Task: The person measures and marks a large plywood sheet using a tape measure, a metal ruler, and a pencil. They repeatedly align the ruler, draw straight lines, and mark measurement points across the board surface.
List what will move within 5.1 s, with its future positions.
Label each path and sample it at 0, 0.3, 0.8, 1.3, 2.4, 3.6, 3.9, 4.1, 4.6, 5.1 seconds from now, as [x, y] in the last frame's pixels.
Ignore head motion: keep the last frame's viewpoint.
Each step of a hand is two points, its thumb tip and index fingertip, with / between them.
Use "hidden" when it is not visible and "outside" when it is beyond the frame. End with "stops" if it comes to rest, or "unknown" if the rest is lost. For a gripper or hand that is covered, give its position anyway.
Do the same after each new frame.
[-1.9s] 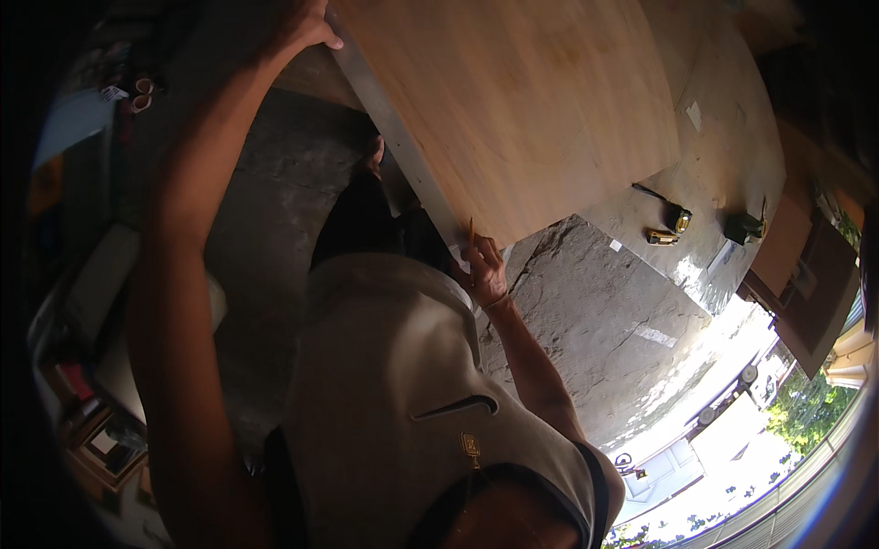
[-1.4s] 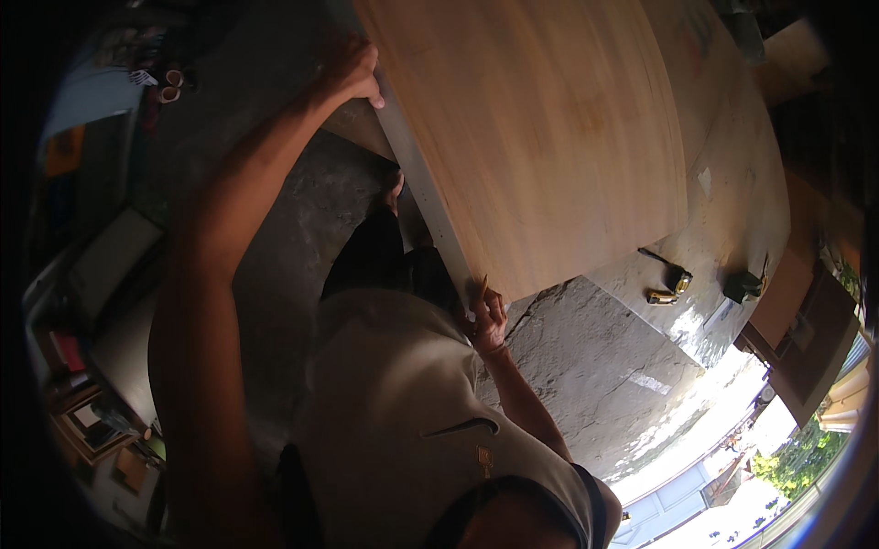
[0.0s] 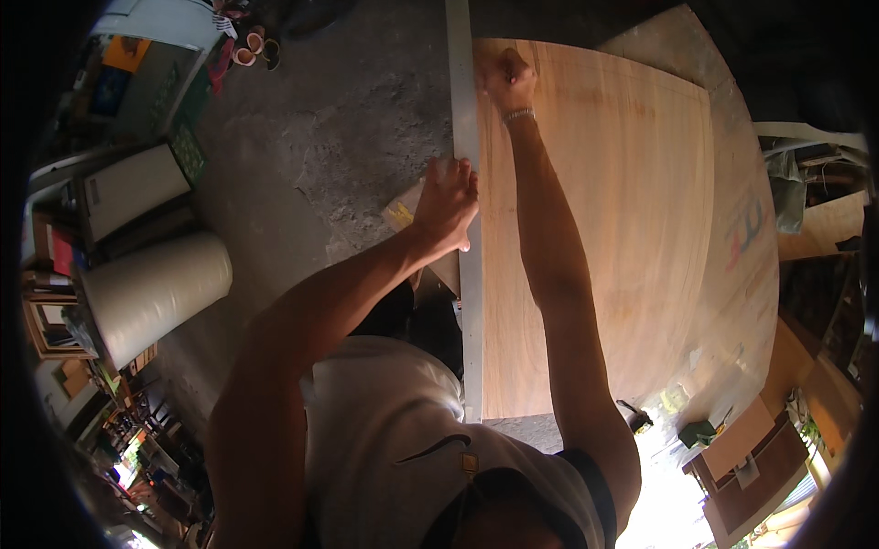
long metal ruler: [467, 172] [466, 207] [459, 240] [461, 232] [457, 242] [470, 179] [468, 233] [466, 236] [464, 257] [509, 326]
yellow pencil: [503, 71] [497, 266] [489, 449] [513, 143] [490, 420] [497, 48] [495, 251] [488, 387] [484, 417] [493, 449]
left hand: [459, 242]/[468, 178] [454, 239]/[467, 171] [449, 230]/[461, 174] [454, 243]/[455, 189] [450, 225]/[454, 177] [459, 240]/[459, 187] [455, 231]/[456, 187] [452, 225]/[455, 175] [449, 195]/[448, 142] [462, 309]/[459, 312]
right hand: [480, 69]/[486, 72] [486, 260]/[490, 263] [485, 442]/[487, 442] [503, 134]/[506, 137] [485, 417]/[487, 418] [483, 45]/[484, 44] [486, 247]/[488, 249] [484, 388]/[485, 388] [462, 420]/[476, 417] [478, 440]/[490, 449]

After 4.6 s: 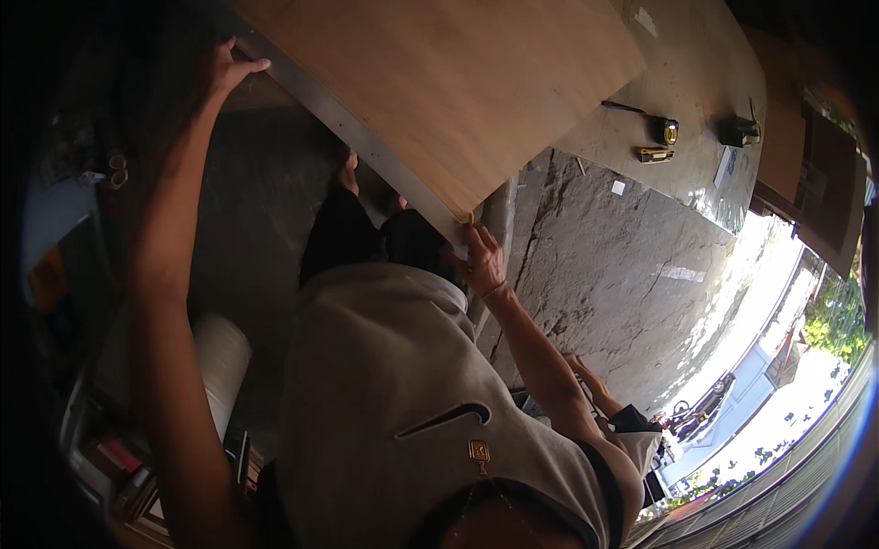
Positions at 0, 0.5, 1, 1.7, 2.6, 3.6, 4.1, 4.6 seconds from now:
plywood sheet: [439, 62] [439, 62] [365, 44] [371, 13] outside outside outside outside
long metal ruler: [302, 89] [363, 89] [584, 65] outside [312, 10] [667, 67] [647, 64] [647, 64]
yellow pencil: [472, 228] [509, 255] [582, 258] [524, 238] [488, 216] [565, 188] [609, 179] [673, 168]
yellow and black tape measure: [665, 130] [665, 130] [665, 130] [665, 130] [665, 130] [665, 130] [667, 124] [698, 146]
left hand: [258, 66]/[230, 39] [325, 122]/[336, 134] [260, 184]/[274, 187] [184, 15]/[168, 27] [208, 50]/[206, 60] [205, 66]/[198, 84] [438, 71]/[409, 37] [677, 175]/[654, 108]
right hand: [452, 250]/[462, 233] [482, 257]/[503, 257] [558, 247]/[577, 259] [500, 231]/[524, 241] [462, 217]/[487, 217] [561, 169]/[573, 187] [646, 127]/[665, 124] [646, 159]/[672, 158]

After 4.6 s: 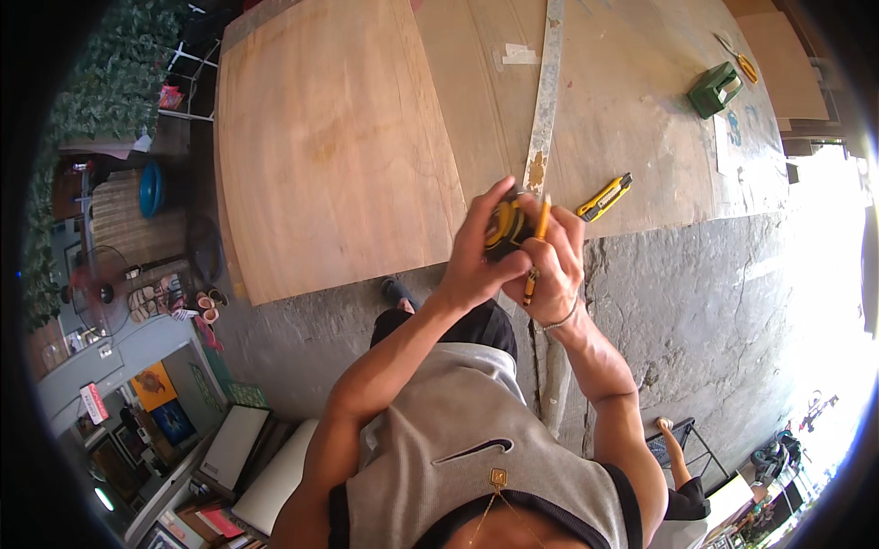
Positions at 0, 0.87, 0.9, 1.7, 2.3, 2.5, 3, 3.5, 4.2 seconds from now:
yellow pencil: [537, 247] [465, 126] [462, 133] [467, 127] [441, 128] [445, 134] stops
yellow and black tape measure: [505, 226] [321, 147] [323, 149] [321, 144] [306, 164] [304, 165] [302, 167] [298, 171] [296, 172]
left hand: [522, 263]/[500, 186] [344, 155]/[330, 142] [343, 152]/[328, 136] [344, 153]/[291, 143] [337, 156]/[282, 150] [334, 156]/[284, 150] [333, 158]/[287, 149] [330, 161]/[285, 153] [326, 164]/[287, 153]
right hand: [498, 256]/[520, 241] [450, 125]/[461, 126] [447, 127]/[459, 128] [443, 123]/[459, 127] [431, 123]/[440, 119] [429, 131]/[439, 130] [428, 134]/[436, 134] [428, 136]/[429, 135] [426, 135]/[426, 135]

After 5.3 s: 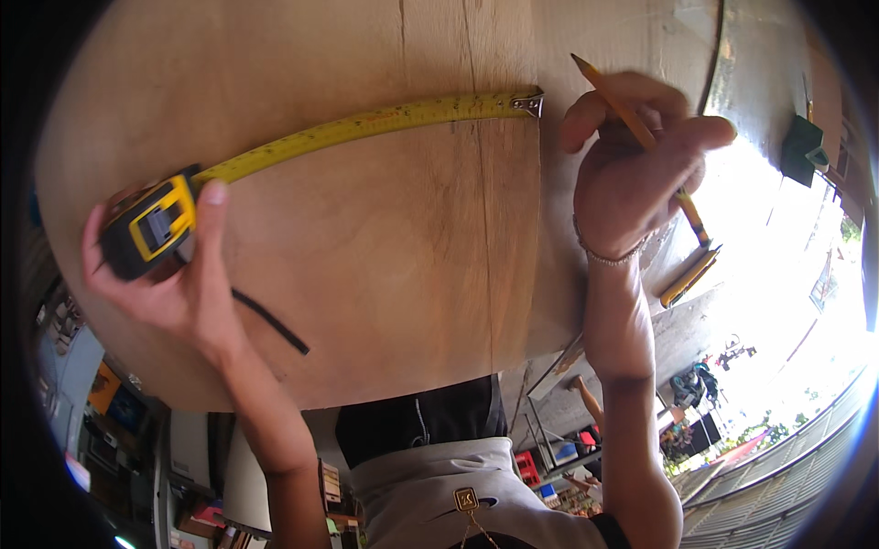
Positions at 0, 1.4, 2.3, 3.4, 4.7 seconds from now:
yellow pencil: [646, 144] [627, 161] [663, 146] [635, 82] [652, 86]
yellow and black tape measure: [151, 226] outside stops
left hand: [214, 178]/[106, 200] outside unknown
right hand: [675, 125]/[589, 91] [608, 98]/[646, 107] [626, 16]/[606, 28] [572, 19]/[598, 51] [627, 8]/[610, 38]

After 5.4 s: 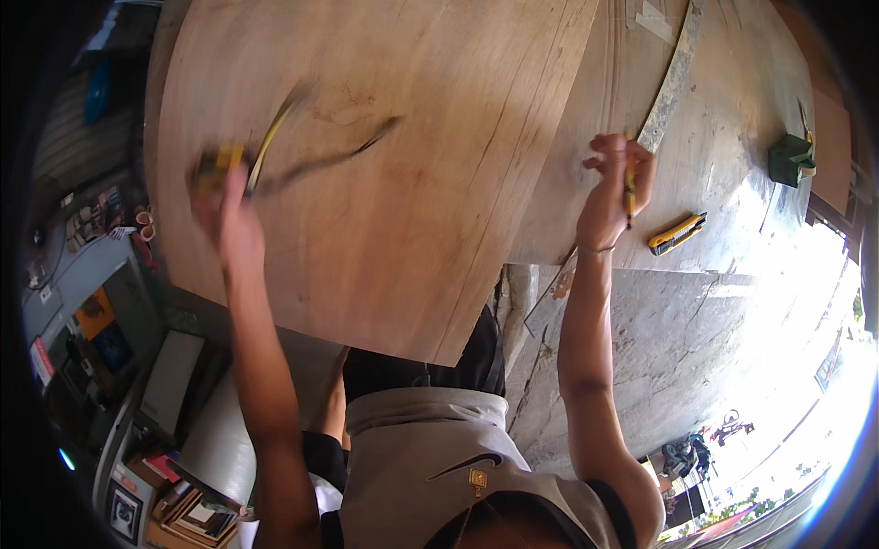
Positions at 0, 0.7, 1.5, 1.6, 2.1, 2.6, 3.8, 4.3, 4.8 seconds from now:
long metal ruler: [670, 82] [670, 82] [643, 131] [619, 123] [486, 64] [460, 98] [465, 82] [462, 99] [466, 96]
yellow pencil: [629, 185] [571, 193] [548, 307] [516, 338] [417, 370] [420, 365] stops
yellow and black tape measure: [220, 172] [304, 361] [276, 240] [248, 167] hidden hidden hidden hidden hidden
left hand: [233, 173]/[217, 157] [296, 348]/[301, 335] [297, 234]/[270, 204] [273, 173]/[253, 138] [512, 8]/outside outside outside outside outside
right hand: [615, 141]/[613, 145] [531, 157]/[567, 159] [539, 278]/[555, 293] [507, 307]/[525, 324] [398, 334]/[425, 357] [404, 333]/[422, 355] stops

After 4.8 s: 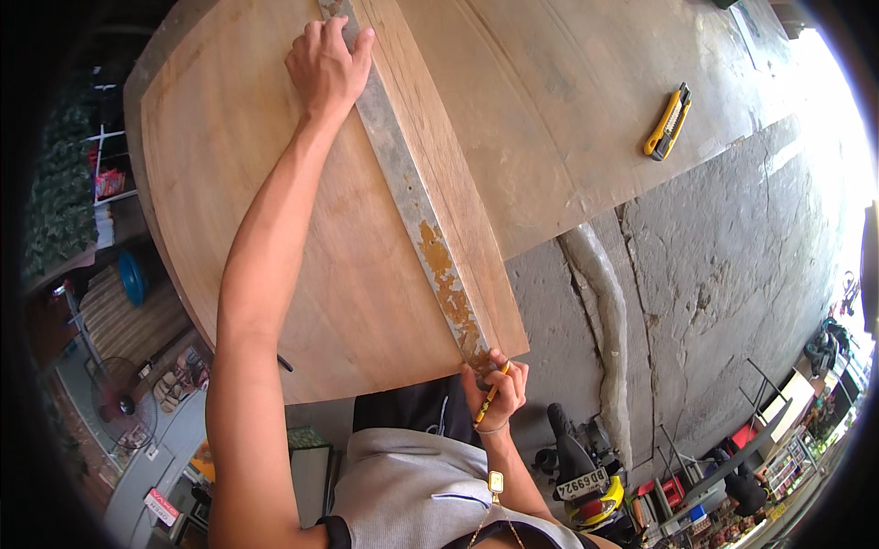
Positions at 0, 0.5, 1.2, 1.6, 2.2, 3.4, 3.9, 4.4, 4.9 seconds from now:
long metal ruler: [386, 137] [389, 142] [390, 124] [393, 122] [394, 124] [397, 91] [410, 175] [414, 195] [404, 153]
yellow pencil: [492, 393] [498, 394] [493, 389] [494, 382] [538, 394] hidden [495, 319] [507, 382] [565, 342]
left hand: [371, 32]/[344, 21] [361, 112]/[338, 32] [379, 122]/[360, 86] [386, 113]/[373, 77] [385, 114]/[363, 83] [399, 149]/[388, 101] [375, 142]/[351, 99] [375, 139]/[352, 73] [391, 145]/[363, 64]
right hand: [466, 367]/[490, 381] [470, 370]/[492, 374] [468, 369]/[485, 365] [474, 365]/[485, 360] [519, 351]/[521, 341] outside [489, 318]/[494, 319] [483, 385]/[498, 383] [562, 335]/[558, 326]

